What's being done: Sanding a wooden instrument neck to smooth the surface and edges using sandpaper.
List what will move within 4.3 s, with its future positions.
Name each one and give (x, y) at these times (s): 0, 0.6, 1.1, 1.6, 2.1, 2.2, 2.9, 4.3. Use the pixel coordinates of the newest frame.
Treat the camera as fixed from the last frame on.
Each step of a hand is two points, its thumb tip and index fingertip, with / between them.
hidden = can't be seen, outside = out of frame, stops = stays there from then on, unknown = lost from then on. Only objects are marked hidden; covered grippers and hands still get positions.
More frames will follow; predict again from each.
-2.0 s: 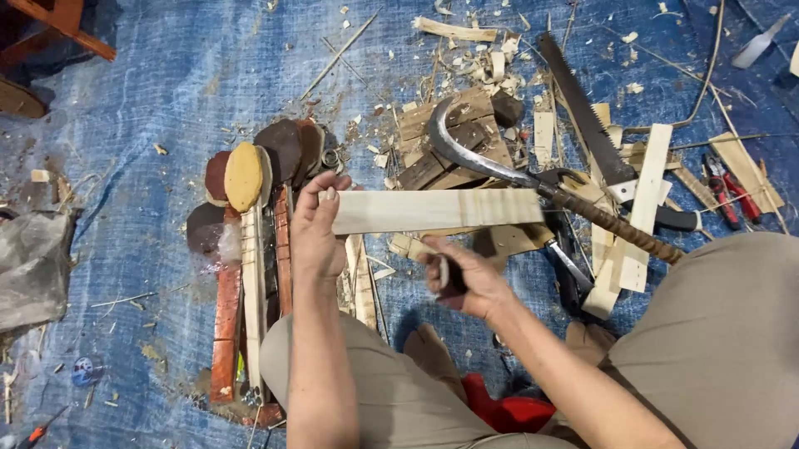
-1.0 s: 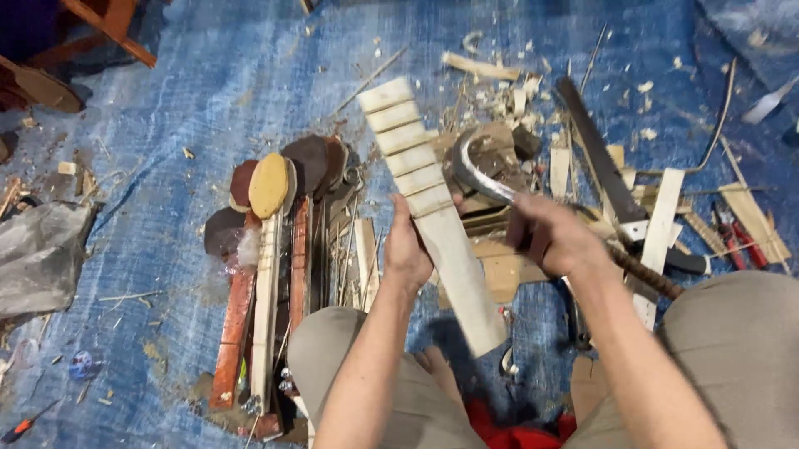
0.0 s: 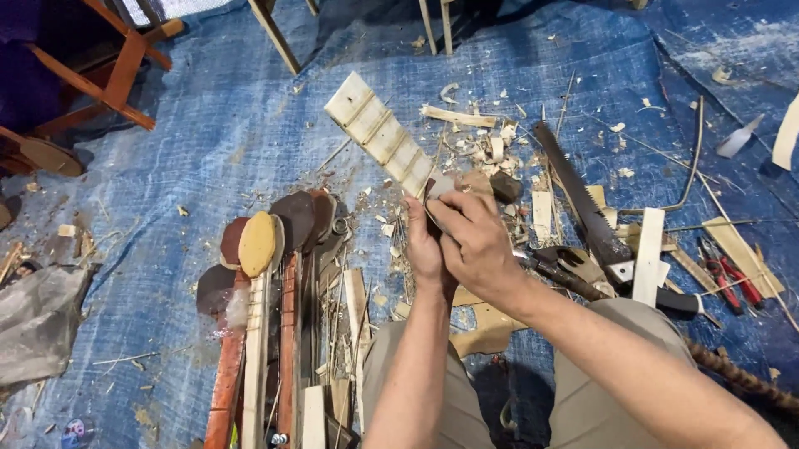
pale wooden fretted instrument neck: (424, 187) (454, 188) (448, 187) (444, 186) (458, 191) (445, 187) (453, 202) (452, 205)
dark red sandpaper piece: (439, 195) (473, 185) (458, 196) (459, 193) (476, 187) (455, 203) (480, 190) (482, 191)
left hand: (403, 203)/(441, 193) (444, 195)/(459, 174) (434, 200)/(447, 184) (439, 198)/(453, 178) (443, 202)/(455, 183) (434, 200)/(451, 192) (423, 204)/(448, 186) (424, 206)/(449, 186)
right hand: (444, 225)/(425, 205) (474, 190)/(463, 188) (460, 218)/(443, 206) (486, 194)/(468, 187) (488, 190)/(471, 185) (467, 209)/(448, 203) (497, 179)/(476, 174) (502, 184)/(484, 171)

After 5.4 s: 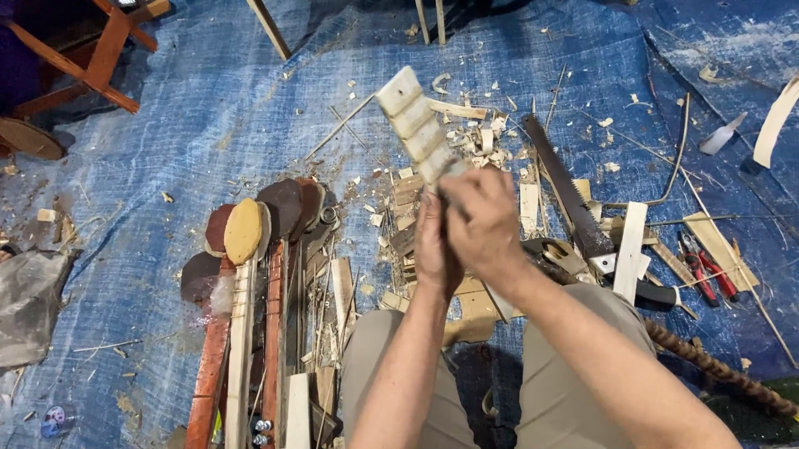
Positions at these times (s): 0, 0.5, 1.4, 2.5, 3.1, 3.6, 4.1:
pale wooden fretted instrument neck: (439, 172) (447, 208) (429, 197) (436, 200) (432, 182) (451, 212) (435, 188)
dark red sandpaper piece: (452, 181) (487, 168) (452, 184) (459, 185) (452, 179) (474, 174) (456, 185)
left hand: (438, 185)/(444, 161) (404, 194)/(435, 168) (395, 191)/(430, 171) (399, 193)/(442, 169) (409, 195)/(455, 177) (414, 196)/(462, 180) (408, 198)/(461, 181)
right hand: (462, 184)/(450, 180) (493, 168)/(478, 153) (463, 196)/(445, 190) (464, 186)/(448, 179) (446, 200)/(432, 197) (477, 177)/(463, 165) (450, 204)/(437, 194)

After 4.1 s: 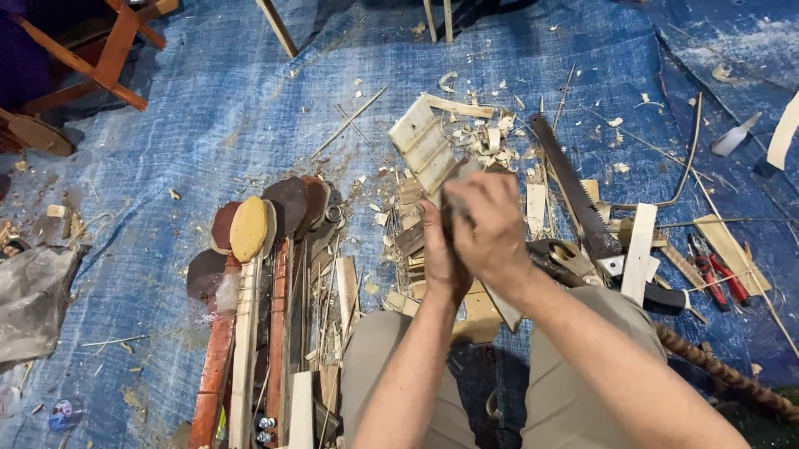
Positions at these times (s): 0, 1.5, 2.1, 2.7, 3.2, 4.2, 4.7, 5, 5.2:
pale wooden fretted instrument neck: (441, 185) (451, 213) (439, 225) (438, 237) (419, 212) (414, 205) (419, 210) (419, 207) (457, 248)
dark red sandpaper piece: (462, 182) (493, 166) (469, 188) (470, 188) (442, 204) (436, 216) (446, 206) (444, 213) (464, 190)
left hand: (413, 195)/(467, 178) (406, 201)/(449, 178) (328, 201)/(368, 159) (345, 206)/(393, 169) (385, 204)/(432, 172) (411, 196)/(418, 178) (384, 178)/(423, 176) (425, 188)/(428, 181) (399, 177)/(423, 194)
right hand: (456, 201)/(443, 191) (503, 174)/(493, 154) (475, 196)/(472, 196) (481, 191)/(475, 176) (443, 216)/(429, 212) (427, 231)/(421, 233) (446, 217)/(435, 222) (443, 227)/(427, 231) (475, 193)/(457, 196)

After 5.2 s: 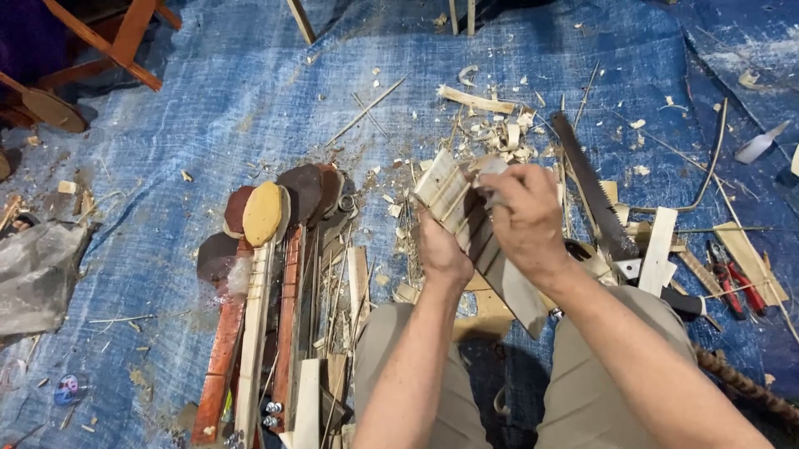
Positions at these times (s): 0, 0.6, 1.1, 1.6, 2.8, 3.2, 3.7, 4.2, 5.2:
pale wooden fretted instrument neck: (477, 239) (473, 234) (456, 197) (447, 227) (432, 181) (435, 173) (434, 165) (419, 166) (425, 172)
dark red sandpaper piece: (488, 181) (494, 178) (479, 194) (518, 187) (523, 205) (516, 203) (461, 207) (446, 208) (498, 201)
left hand: (424, 164)/(444, 184) (432, 191)/(468, 182) (436, 184)/(465, 177) (348, 176)/(372, 155) (380, 177)/(440, 157) (392, 180)/(442, 161) (406, 185)/(446, 163) (392, 183)/(430, 163) (386, 182)/(433, 155)
right hand: (499, 184)/(481, 186) (487, 192)/(469, 198) (481, 209)/(458, 213) (520, 188)/(511, 205) (517, 203)/(510, 194) (508, 193)/(511, 187) (478, 193)/(460, 184) (431, 235)/(413, 222) (487, 195)/(486, 183)

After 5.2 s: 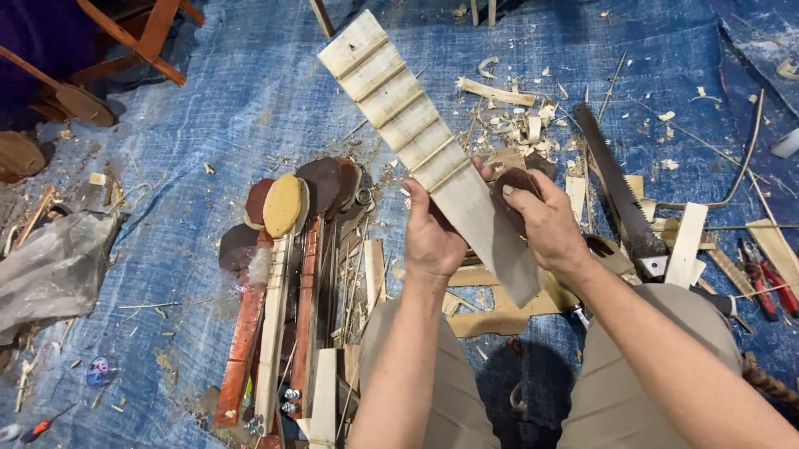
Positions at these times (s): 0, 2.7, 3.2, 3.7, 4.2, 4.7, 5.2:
pale wooden fretted instrument neck: (439, 168) (510, 165) (512, 161) (511, 162) (524, 160) (527, 153) (518, 159)
dark red sandpaper piece: (514, 197) (549, 204) (550, 200) (550, 202) (563, 197) (566, 197) (558, 200)
right hand: (504, 191)/(503, 179) (541, 190)/(542, 185) (541, 189)/(543, 185) (540, 193)/(543, 191) (545, 185)/(551, 178) (554, 185)/(559, 179) (547, 193)/(550, 184)

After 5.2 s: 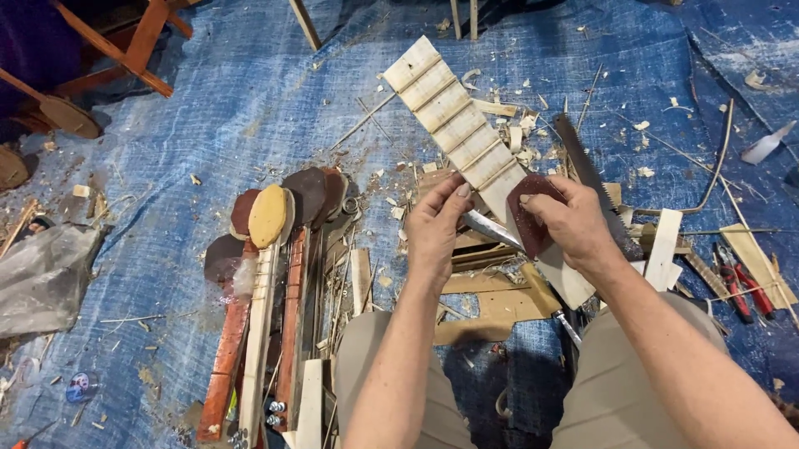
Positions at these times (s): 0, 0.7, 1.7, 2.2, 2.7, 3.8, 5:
pale wooden fretted instrument neck: (492, 172) (485, 173) (470, 177) (430, 187) (432, 210) (479, 287) (448, 234)
dark red sandpaper piece: (532, 212) (522, 213) (511, 215) (551, 210) (484, 262) (507, 194) (502, 226)
left hand: (465, 189)/(458, 176) (430, 185)/(435, 184) (444, 186)/(442, 178) (402, 178)/(413, 165) (422, 184)/(440, 161) (454, 233)/(500, 260) (468, 237)/(436, 212)
right hand: (520, 205)/(523, 196) (509, 203)/(512, 198) (500, 207)/(501, 200) (537, 195)/(538, 175) (475, 249)/(470, 239) (509, 202)/(490, 187) (507, 206)/(498, 170)

